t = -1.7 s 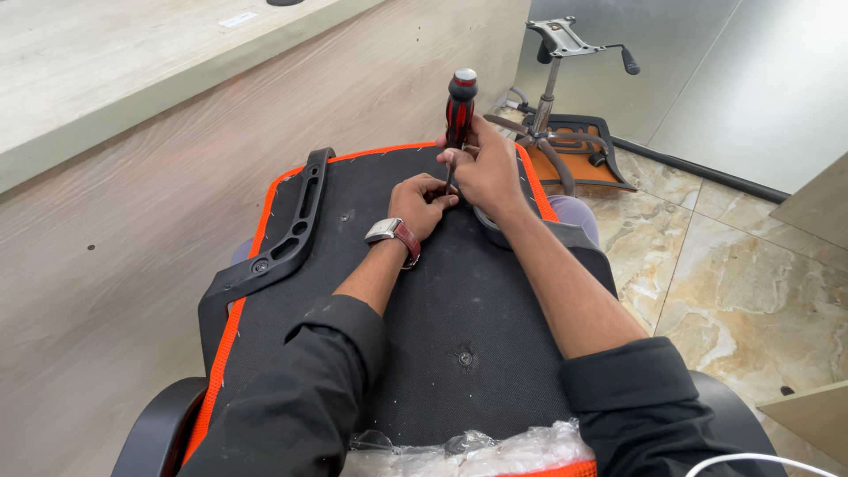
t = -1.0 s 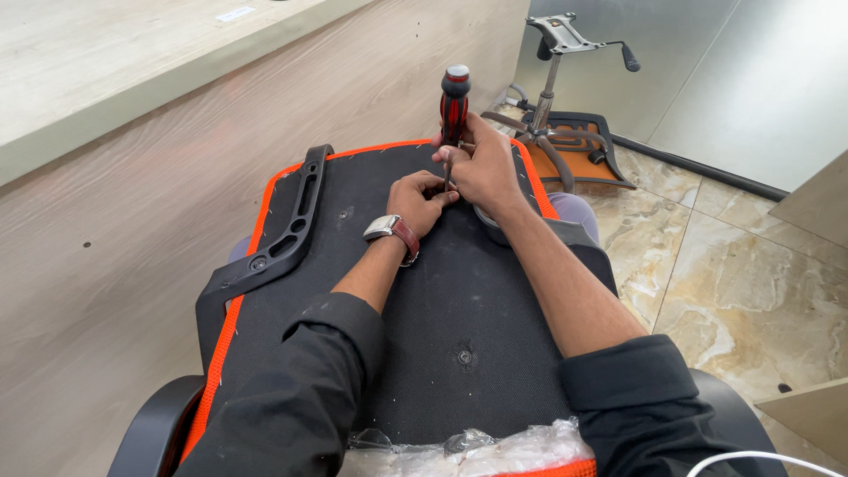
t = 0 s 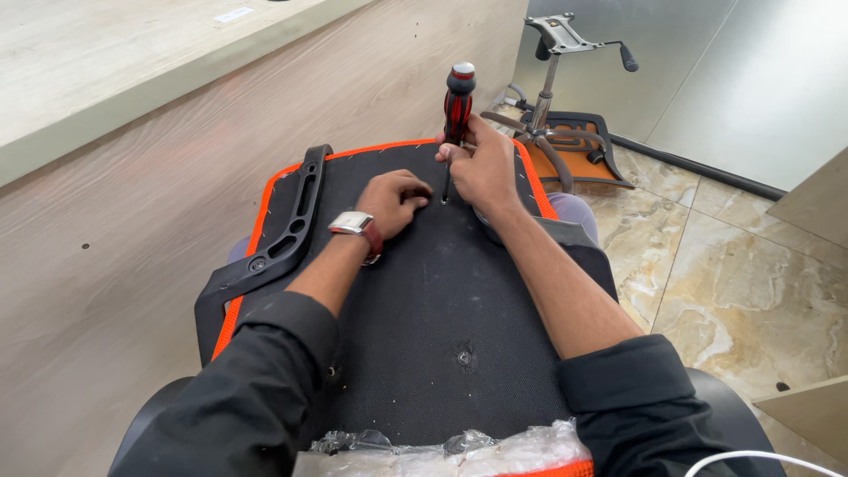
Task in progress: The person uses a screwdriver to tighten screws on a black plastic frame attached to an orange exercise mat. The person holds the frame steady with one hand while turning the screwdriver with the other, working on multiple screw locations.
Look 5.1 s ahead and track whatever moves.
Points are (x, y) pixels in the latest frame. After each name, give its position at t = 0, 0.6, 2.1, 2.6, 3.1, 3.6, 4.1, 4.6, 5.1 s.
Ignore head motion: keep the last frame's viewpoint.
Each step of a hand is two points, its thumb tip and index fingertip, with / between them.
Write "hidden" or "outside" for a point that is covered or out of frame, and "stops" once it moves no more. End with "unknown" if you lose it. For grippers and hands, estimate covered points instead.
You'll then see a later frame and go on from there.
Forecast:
red and black screwdriver: (456, 123) (417, 116) (387, 127) (383, 130) (386, 123) (382, 128) stops
left hand: (424, 203)/(431, 193) (370, 214)/(374, 209) (390, 192)/(389, 188) stops
right hand: (447, 147)/(446, 119) (418, 146)/(419, 117) (379, 148)/(383, 121) (370, 155)/(383, 129) (382, 147)/(384, 124) (371, 149)/(379, 130) (366, 154)/(376, 129) (371, 152)/(377, 134) (369, 153)/(386, 142)

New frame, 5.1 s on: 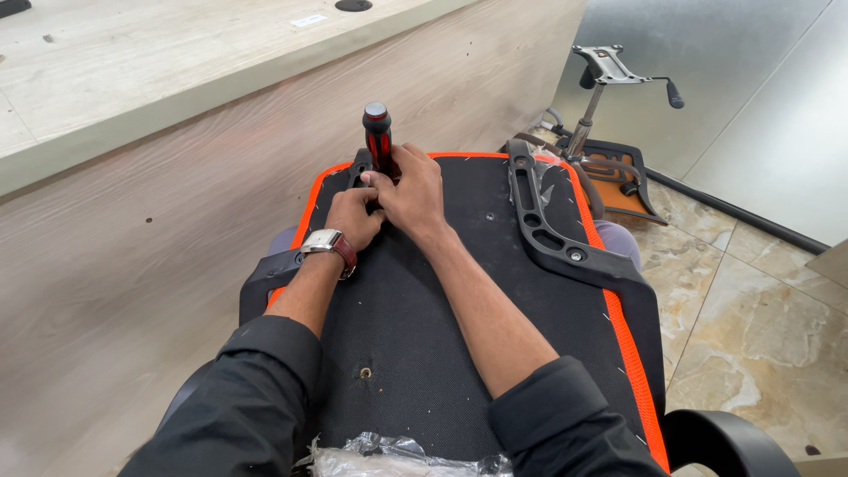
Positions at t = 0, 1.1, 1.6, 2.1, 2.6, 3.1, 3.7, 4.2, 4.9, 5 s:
right hand: (364, 174)/(381, 164) (364, 181)/(380, 162) (372, 175)/(391, 157) (373, 181)/(391, 164) (375, 180)/(390, 162) (377, 178)/(393, 160) (381, 175)/(387, 145) (367, 179)/(387, 165) (368, 181)/(388, 163) (367, 185)/(384, 158)

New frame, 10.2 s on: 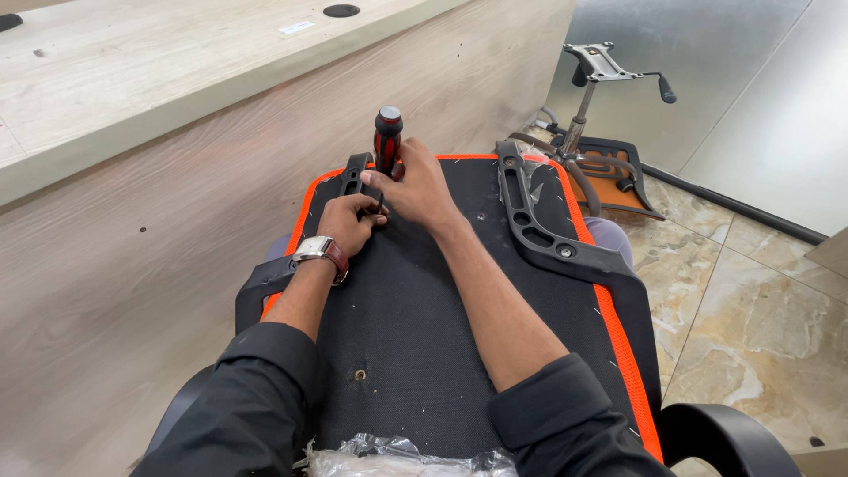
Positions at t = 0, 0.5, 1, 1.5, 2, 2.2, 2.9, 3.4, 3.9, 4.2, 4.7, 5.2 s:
right hand: (367, 178)/(389, 167) (363, 184)/(381, 171) (368, 179)/(388, 169) (369, 185)/(384, 170) (370, 184)/(382, 164) (371, 176)/(381, 147) (368, 178)/(385, 169) (371, 176)/(380, 148) (372, 174)/(378, 147) (368, 181)/(390, 169) (371, 178)/(387, 165) (372, 174)/(383, 149)

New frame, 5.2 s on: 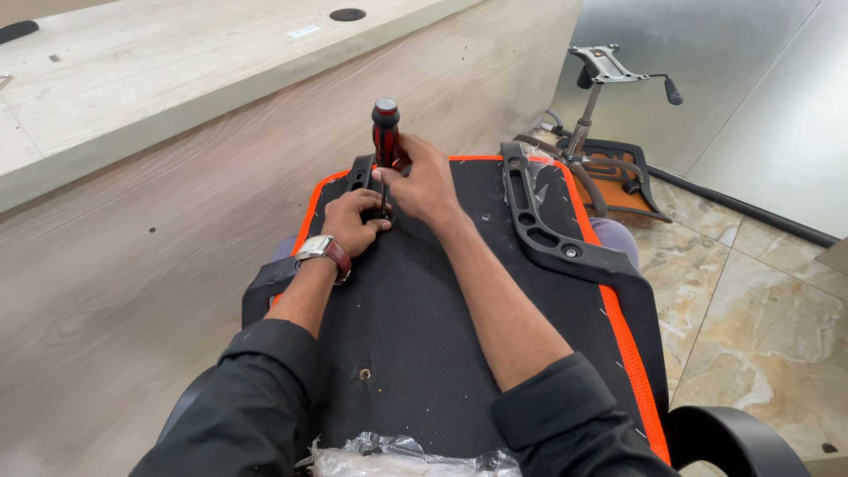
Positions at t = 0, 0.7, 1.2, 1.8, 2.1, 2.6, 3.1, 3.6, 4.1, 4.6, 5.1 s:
right hand: (374, 174)/(384, 150) (374, 169)/(388, 157) (368, 177)/(385, 161) (368, 168)/(394, 146) (374, 175)/(391, 153) (368, 176)/(390, 167) (373, 173)/(390, 159) (374, 174)/(388, 156) (377, 167)/(385, 143) (376, 168)/(383, 149) (379, 165)/(387, 141)

